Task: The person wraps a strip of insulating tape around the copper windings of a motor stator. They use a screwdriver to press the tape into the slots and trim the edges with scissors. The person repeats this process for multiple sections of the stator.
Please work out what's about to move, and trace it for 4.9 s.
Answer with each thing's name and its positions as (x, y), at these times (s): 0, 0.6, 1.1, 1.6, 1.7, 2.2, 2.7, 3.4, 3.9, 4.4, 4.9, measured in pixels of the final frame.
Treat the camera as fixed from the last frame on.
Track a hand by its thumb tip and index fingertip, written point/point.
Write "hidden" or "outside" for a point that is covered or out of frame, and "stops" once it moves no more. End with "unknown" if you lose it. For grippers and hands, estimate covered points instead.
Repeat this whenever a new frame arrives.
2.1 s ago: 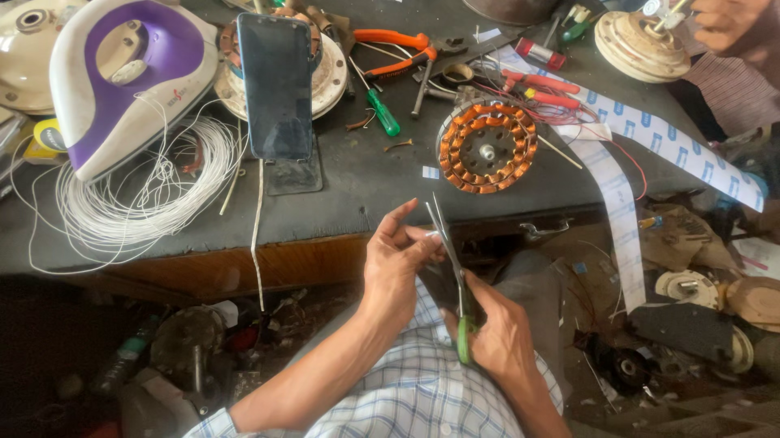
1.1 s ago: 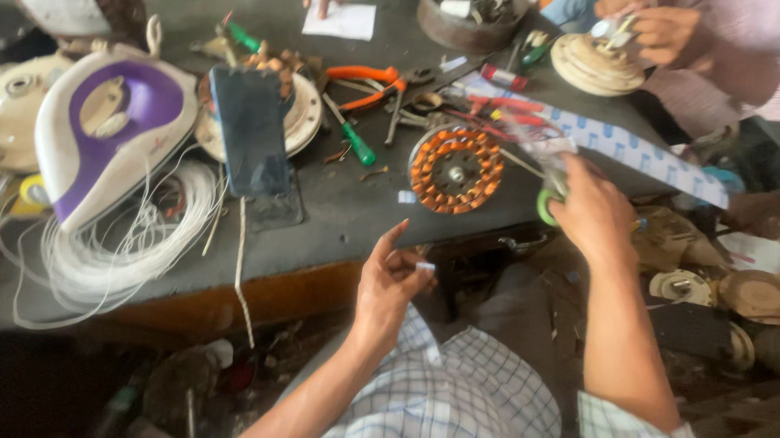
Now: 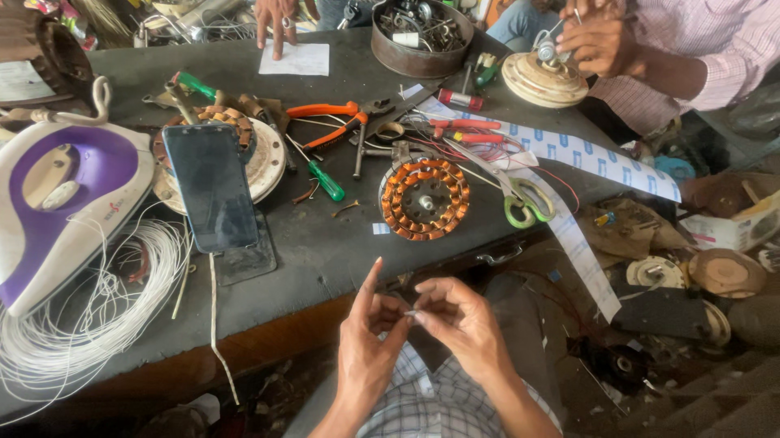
right hand: (419, 319)/(419, 293) (421, 320)/(424, 297) (424, 321)/(430, 298) (425, 315)/(431, 307) (426, 321)/(433, 294) (423, 320)/(431, 289) (428, 318)/(431, 274) (429, 312)/(432, 283) (428, 308)/(425, 299) (426, 310)/(422, 297) (426, 315)/(425, 307)

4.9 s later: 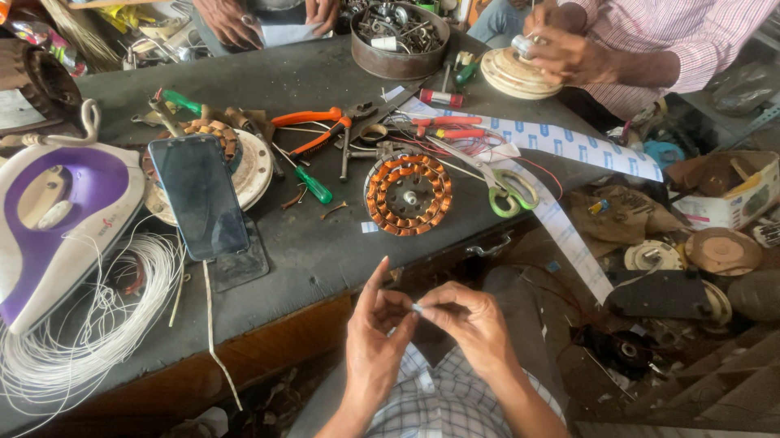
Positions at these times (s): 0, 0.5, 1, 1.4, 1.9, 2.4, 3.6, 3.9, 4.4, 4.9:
small white insulation piece: (417, 308) (425, 319) (415, 321) (414, 319) (419, 317) (412, 308) (427, 264) (459, 214) (443, 185) (455, 211)
bright copper-wound stator with shaft: (408, 193) (408, 193) (408, 193) (408, 193) (408, 193) (408, 193) (408, 193) (408, 193) (418, 208) (424, 212)
left hand: (416, 318)/(385, 260) (419, 331)/(388, 259) (408, 328)/(378, 259) (408, 328)/(385, 259) (408, 329)/(378, 258) (405, 320)/(361, 253) (420, 269)/(383, 201) (424, 191)/(386, 110) (428, 217)/(395, 143) (431, 221)/(407, 153)
right hand: (424, 314)/(423, 307) (433, 327)/(435, 316) (425, 329)/(427, 316) (422, 326)/(424, 313) (421, 326)/(426, 315) (418, 316)/(422, 307) (433, 276)/(427, 261) (466, 218)/(464, 208) (453, 190)/(459, 179) (460, 215)/(468, 210)

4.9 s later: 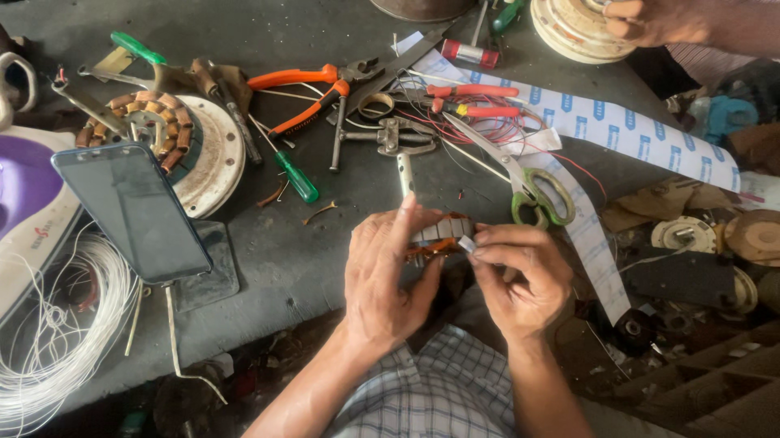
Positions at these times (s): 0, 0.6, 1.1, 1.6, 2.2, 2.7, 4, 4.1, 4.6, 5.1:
small white insulation piece: (467, 245) (456, 242) (453, 238) (450, 229) (458, 222) (453, 215) (456, 215) (455, 213) (441, 208) (442, 209)
bright copper-wound stator with shaft: (429, 238) (427, 232) (426, 229) (426, 227) (433, 223) (428, 219) (429, 220) (429, 219) (421, 219) (419, 220)
left hand: (435, 257)/(408, 195) (431, 252)/(397, 188) (429, 252)/(395, 184) (430, 254)/(398, 180) (439, 254)/(420, 187) (438, 263)/(434, 216) (448, 267)/(437, 210) (444, 268)/(433, 209) (428, 259)/(409, 211) (435, 263)/(410, 211)
right hand: (472, 248)/(483, 249) (459, 242)/(474, 243) (455, 237)/(470, 241) (457, 233)/(459, 231) (468, 230)/(472, 223) (469, 228)/(469, 214) (474, 228)/(471, 212) (471, 225)/(472, 208) (457, 218)/(458, 205) (456, 220)/(457, 206)

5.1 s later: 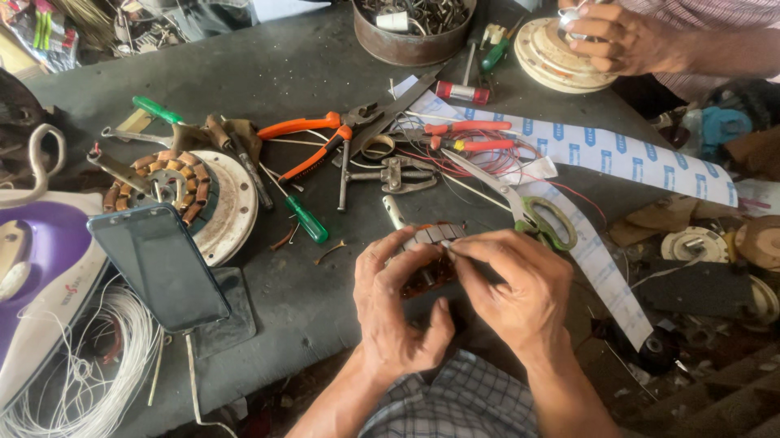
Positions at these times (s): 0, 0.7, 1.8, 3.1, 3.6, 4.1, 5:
small white insulation piece: (446, 243) (447, 243) hidden (443, 291) (445, 304) (446, 312) (451, 325)
bright copper-wound stator with shaft: (425, 253) (425, 252) (437, 250) (429, 277) (432, 288) (432, 294) (434, 307)
left hand: (444, 295)/(417, 248) (450, 298)/(422, 248) (473, 307)/(452, 255) (453, 313)/(390, 217) (452, 326)/(391, 224) (451, 330)/(398, 235) (451, 334)/(404, 238)
right hand: (460, 252)/(460, 240) (464, 256)/(461, 245) (483, 259)/(469, 241) (459, 297)/(466, 257) (460, 311)/(469, 274) (461, 316)/(472, 281) (467, 319)/(476, 292)

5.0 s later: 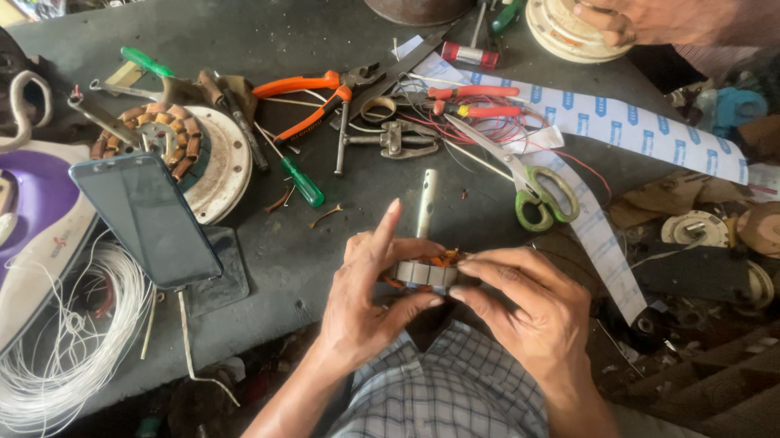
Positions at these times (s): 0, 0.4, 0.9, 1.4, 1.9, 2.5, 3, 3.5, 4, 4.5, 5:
bright copper-wound stator with shaft: (422, 273) (418, 277) (423, 283) (423, 282) (424, 288) (424, 290) (428, 299) (418, 295) (412, 298) (419, 298) (427, 300)
left hand: (438, 301)/(393, 199) (438, 309)/(392, 202) (438, 323)/(380, 228) (441, 322)/(376, 227) (441, 334)/(386, 237) (442, 337)/(383, 241) (453, 347)/(382, 240) (438, 341)/(375, 238) (429, 342)/(368, 242) (439, 346)/(375, 244) (455, 345)/(391, 248)
right hand: (455, 286)/(466, 259) (449, 297)/(463, 267) (446, 313)/(462, 285) (447, 312)/(462, 286) (450, 325)/(466, 301) (449, 330)/(465, 305) (458, 334)/(480, 312) (440, 336)/(464, 298) (435, 344)/(449, 276) (449, 343)/(457, 277) (468, 339)/(469, 273)

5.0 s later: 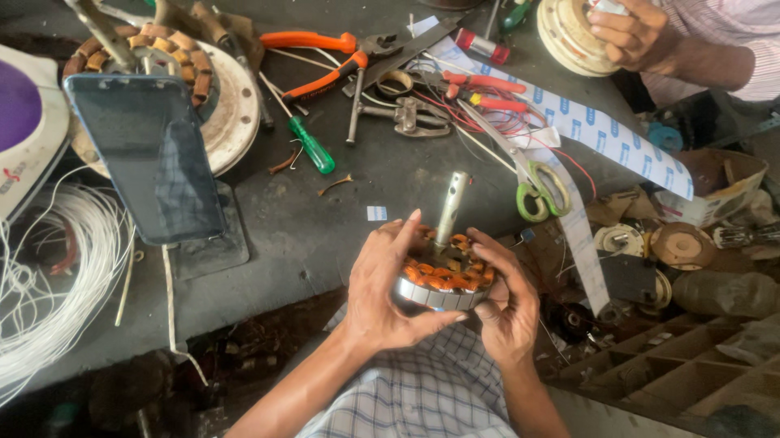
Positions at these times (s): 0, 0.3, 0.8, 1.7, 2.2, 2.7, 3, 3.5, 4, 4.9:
bright copper-wound stator with shaft: (441, 270) (439, 256) (430, 219) (425, 219) (420, 216) (416, 222) (413, 239) (420, 212) (421, 218) (427, 222)
green screwdriver with yellow collar: (516, 16) (516, 16) (516, 16) (516, 16) (516, 16) (516, 16) (522, 31) (536, 63) (554, 104) (607, 286)
orange-handled pliers: (344, 54) (344, 54) (344, 54) (344, 54) (307, 70) (342, 51) stops
left hand: (465, 315)/(415, 213) (463, 300)/(404, 199) (450, 256)/(386, 162) (449, 254)/(383, 163) (438, 255)/(376, 169) (412, 237)/(375, 177) (377, 198)/(385, 204) (440, 254)/(375, 162) (443, 253)/(382, 161) (447, 258)/(391, 168)
right hand: (480, 309)/(478, 248) (479, 290)/(477, 239) (489, 237)/(475, 193) (370, 111)/(361, 94) (285, 54)/(275, 40) (331, 38)/(313, 15) outside (515, 9)/outside (597, 88)/(603, 68) (544, 278)/(560, 257)

